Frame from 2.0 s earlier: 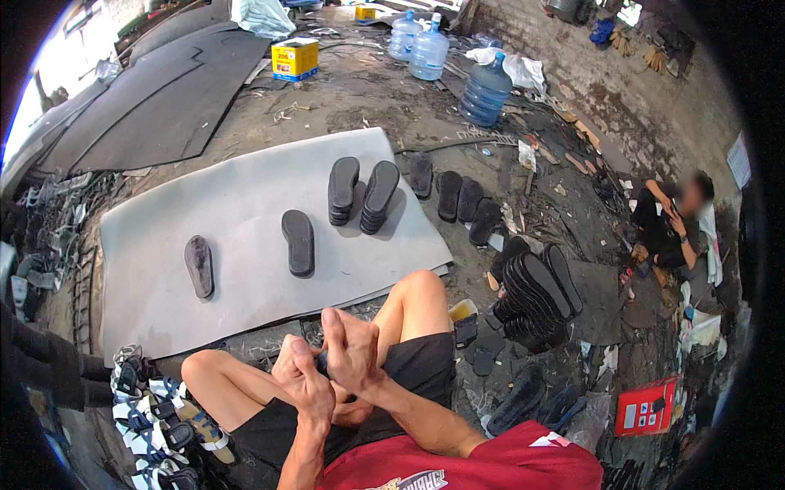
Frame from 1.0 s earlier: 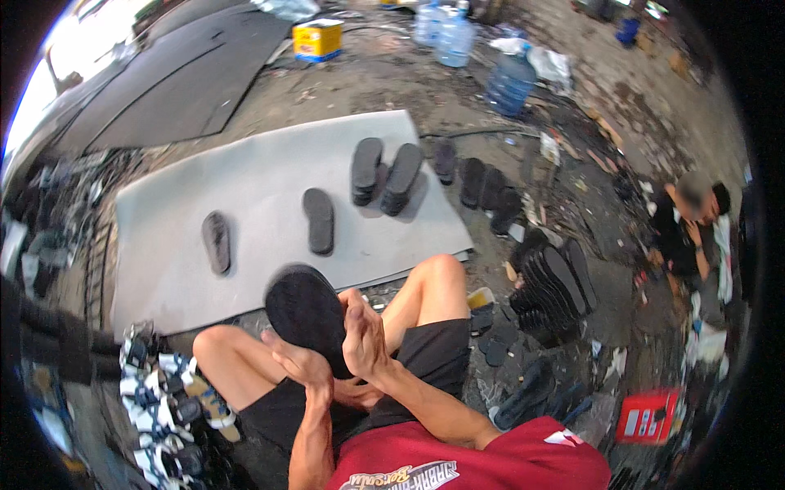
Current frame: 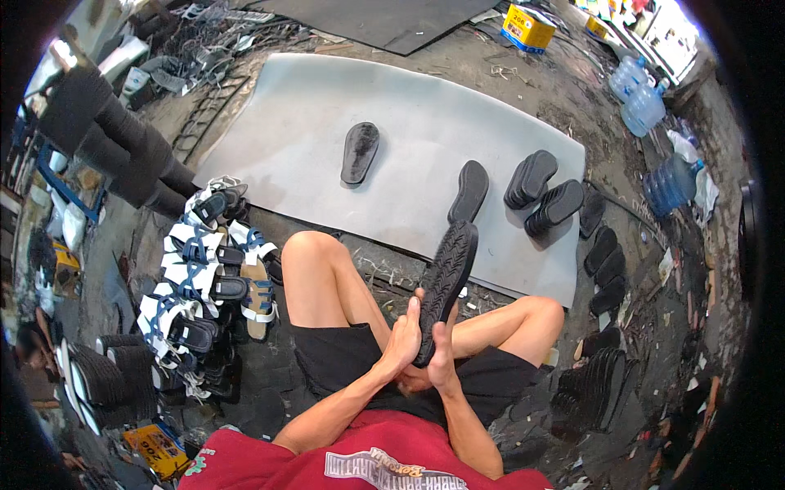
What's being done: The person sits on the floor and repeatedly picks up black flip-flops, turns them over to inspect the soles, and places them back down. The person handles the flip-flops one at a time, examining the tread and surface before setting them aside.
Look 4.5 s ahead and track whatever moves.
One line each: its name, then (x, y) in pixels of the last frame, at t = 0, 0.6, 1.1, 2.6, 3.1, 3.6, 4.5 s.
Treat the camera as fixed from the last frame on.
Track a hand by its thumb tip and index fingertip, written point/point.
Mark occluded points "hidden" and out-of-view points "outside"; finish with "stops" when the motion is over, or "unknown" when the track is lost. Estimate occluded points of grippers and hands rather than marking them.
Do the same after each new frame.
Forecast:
black flip-flop sole: (445, 289) (471, 187) (473, 195) stops
black treaded outsole: (359, 153) (359, 153) (365, 150) (478, 329) (444, 354) (438, 375) (431, 375)
black foam sole: hidden hidden hidden (376, 328) (391, 360) (405, 362) (399, 355)
left hand: (411, 296)/(429, 316) (435, 304)/(437, 315) (435, 311)/(435, 315) (334, 266)/(371, 232) (339, 302)/(390, 249) (386, 337)/(436, 267) (376, 348)/(434, 273)
right hand: (441, 322)/(442, 290) (434, 176)/(454, 161) (356, 188)/(353, 171) (506, 311)/(452, 306) (423, 392)/(452, 345) (411, 403)/(440, 365) (401, 405)/(429, 366)

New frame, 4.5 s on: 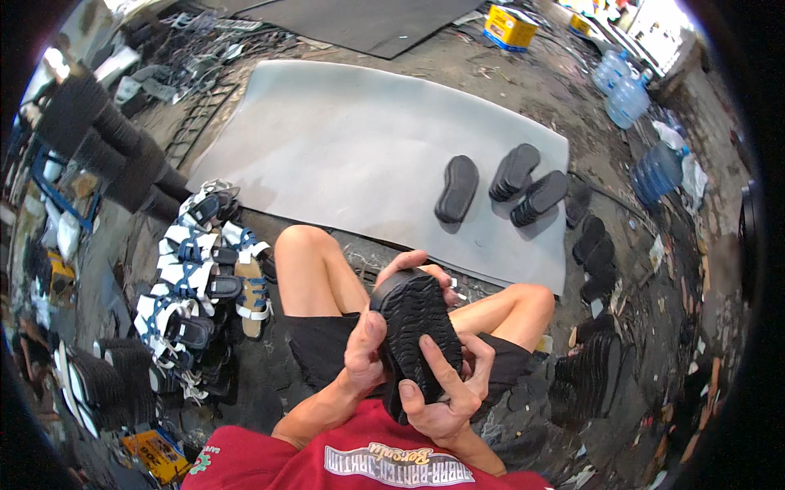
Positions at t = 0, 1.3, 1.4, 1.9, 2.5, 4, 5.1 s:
black treaded outsole: (421, 343) (406, 332) (453, 342) (480, 350) (461, 357) (441, 312) (432, 301)
black foam sole: (390, 331) (406, 332) (451, 336) (474, 339) (454, 345) (441, 312) (432, 301)
left hand: (367, 317)/(419, 252) (374, 364)/(375, 281) (351, 376)/(416, 303) (443, 316)/(488, 353) (432, 348)/(472, 335) (444, 277)/(434, 282) (390, 287)/(386, 274)
right hand: (396, 385)/(420, 342) (451, 341)/(439, 334) (510, 322)/(500, 312) (528, 306)/(529, 300) (481, 328)/(489, 315) (470, 282)/(455, 301) (474, 298)/(453, 293)

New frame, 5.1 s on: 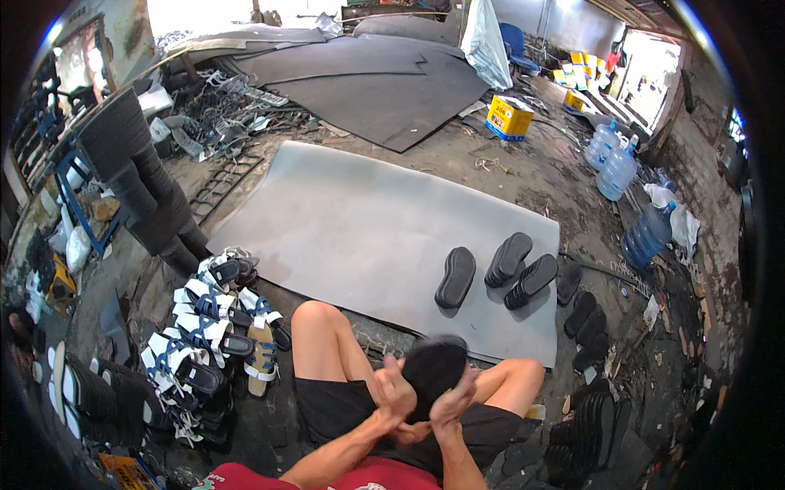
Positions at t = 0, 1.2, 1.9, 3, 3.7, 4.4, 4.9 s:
small stack of black soles: (454, 282) (454, 282) (454, 277) (381, 271) (511, 316) (608, 458) (615, 452)
black treaded outsole: (432, 374) (477, 283) (455, 274) hidden hidden hidden hidden
black foam sole: (432, 374) (477, 283) (456, 271) hidden hidden hidden hidden
left hand: (395, 359)/(392, 349) (405, 358)/(422, 379) (428, 380)/(434, 386) (429, 383)/(435, 387) (422, 376)/(426, 381) (415, 374)/(416, 380) (417, 378)/(415, 384)
right hand: (469, 370)/(451, 367) (453, 304)/(486, 286) (451, 273)/(467, 285) (385, 298)/(409, 271) (514, 334)/(515, 322) (617, 459)/(625, 478) (560, 375)/(576, 371)

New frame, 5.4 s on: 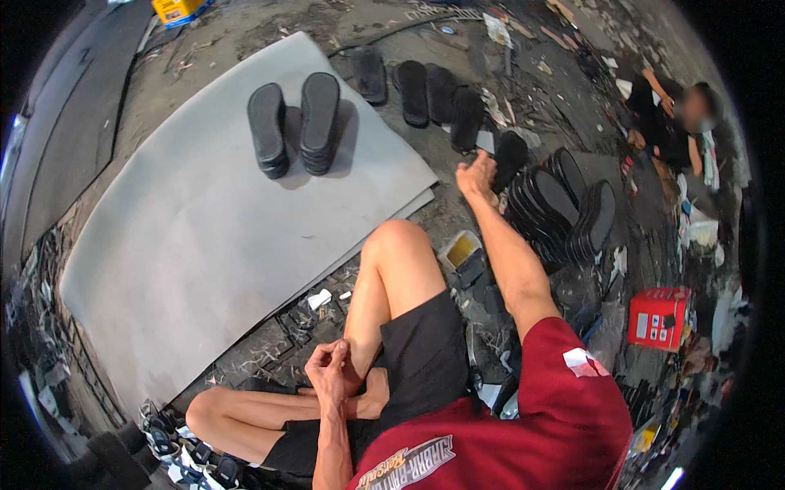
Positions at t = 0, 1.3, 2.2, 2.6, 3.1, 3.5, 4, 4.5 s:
black treaded outsole: hidden (527, 327) (288, 433) (339, 437) (363, 419) (342, 398) outside outside
black foam sole: hidden (527, 327) (256, 431) (289, 438) (279, 451) (278, 461) outside outside
left hand: (340, 343)/(341, 345) (319, 344)/(330, 345) (199, 434)/(177, 374) (228, 432)/(207, 387) (203, 446)/(187, 414) (203, 459)/(186, 420) outside/(214, 464) outside/(219, 461)
right hand: (461, 164)/(479, 150) (543, 298)/(557, 295) (373, 413)/(347, 410) (374, 454)/(313, 428) (402, 414)/(323, 409) (345, 389)/(315, 374) outside/(306, 482) outside/(302, 477)

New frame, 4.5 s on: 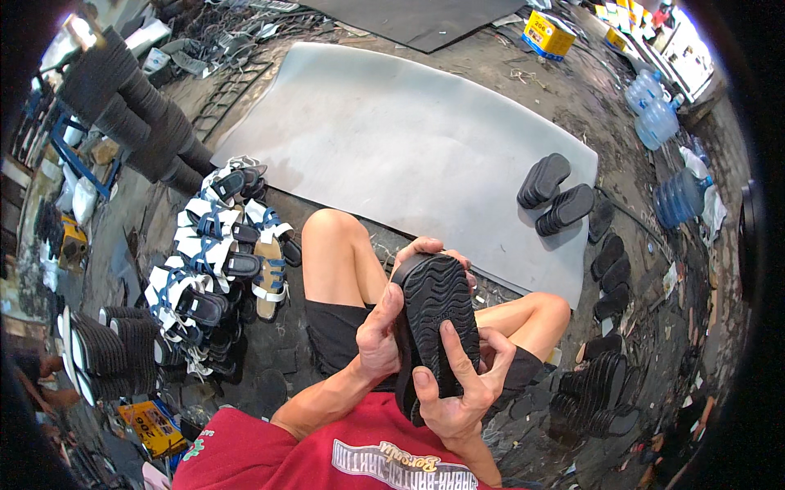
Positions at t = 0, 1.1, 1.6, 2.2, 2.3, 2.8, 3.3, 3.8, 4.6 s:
black treaded outsole: (439, 328) (429, 328) (410, 320) (485, 345) (487, 352) (499, 355) (503, 354) (502, 356) (463, 365)
black foam sole: (407, 325) (405, 329) (399, 320) (482, 337) (483, 343) (494, 339) (497, 343) (497, 344) (463, 352)
left hand: (390, 285)/(437, 243) (395, 278)/(429, 245) (393, 271)/(398, 219) (448, 317)/(490, 331) (462, 327)/(499, 348) (456, 334)/(487, 360) (454, 336)/(488, 379) (462, 355)/(490, 381) (466, 360)/(491, 313)
right hand: (412, 372)/(444, 326) (408, 365)/(434, 318) (444, 348)/(466, 301) (558, 310)/(551, 304) (555, 313)/(548, 305) (563, 318)/(566, 314) (568, 311)/(570, 309) (559, 316)/(565, 313) (487, 347)/(516, 325)

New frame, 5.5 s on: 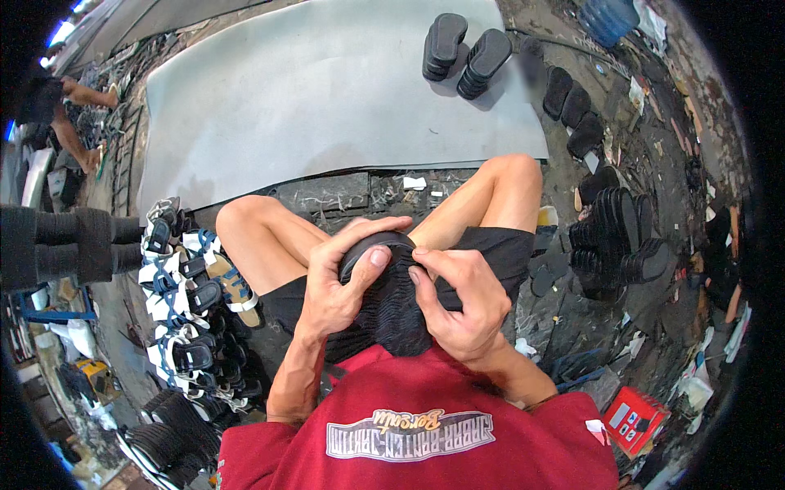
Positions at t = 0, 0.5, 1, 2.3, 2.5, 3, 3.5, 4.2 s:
black treaded outsole: (392, 300) (400, 299) (407, 291) (361, 191) (364, 179) (636, 212) (649, 262) (652, 265)
black foam sole: (385, 289) (400, 299) (407, 291) (361, 191) (365, 179) (636, 212) (650, 260) (655, 264)
left hand: (391, 253)/(401, 221) (378, 245)/(380, 264) (390, 210)/(385, 240) (338, 234)/(339, 221) (348, 223)/(379, 223) (454, 212)/(462, 235) (388, 198)/(387, 210) (366, 194)/(375, 210)
right hand: (419, 269)/(424, 253) (410, 242)/(412, 261) (428, 188)/(415, 225) (421, 217)/(411, 236) (417, 229)/(409, 237) (628, 226)/(657, 229) (662, 275)/(664, 288) (515, 374)/(553, 377)

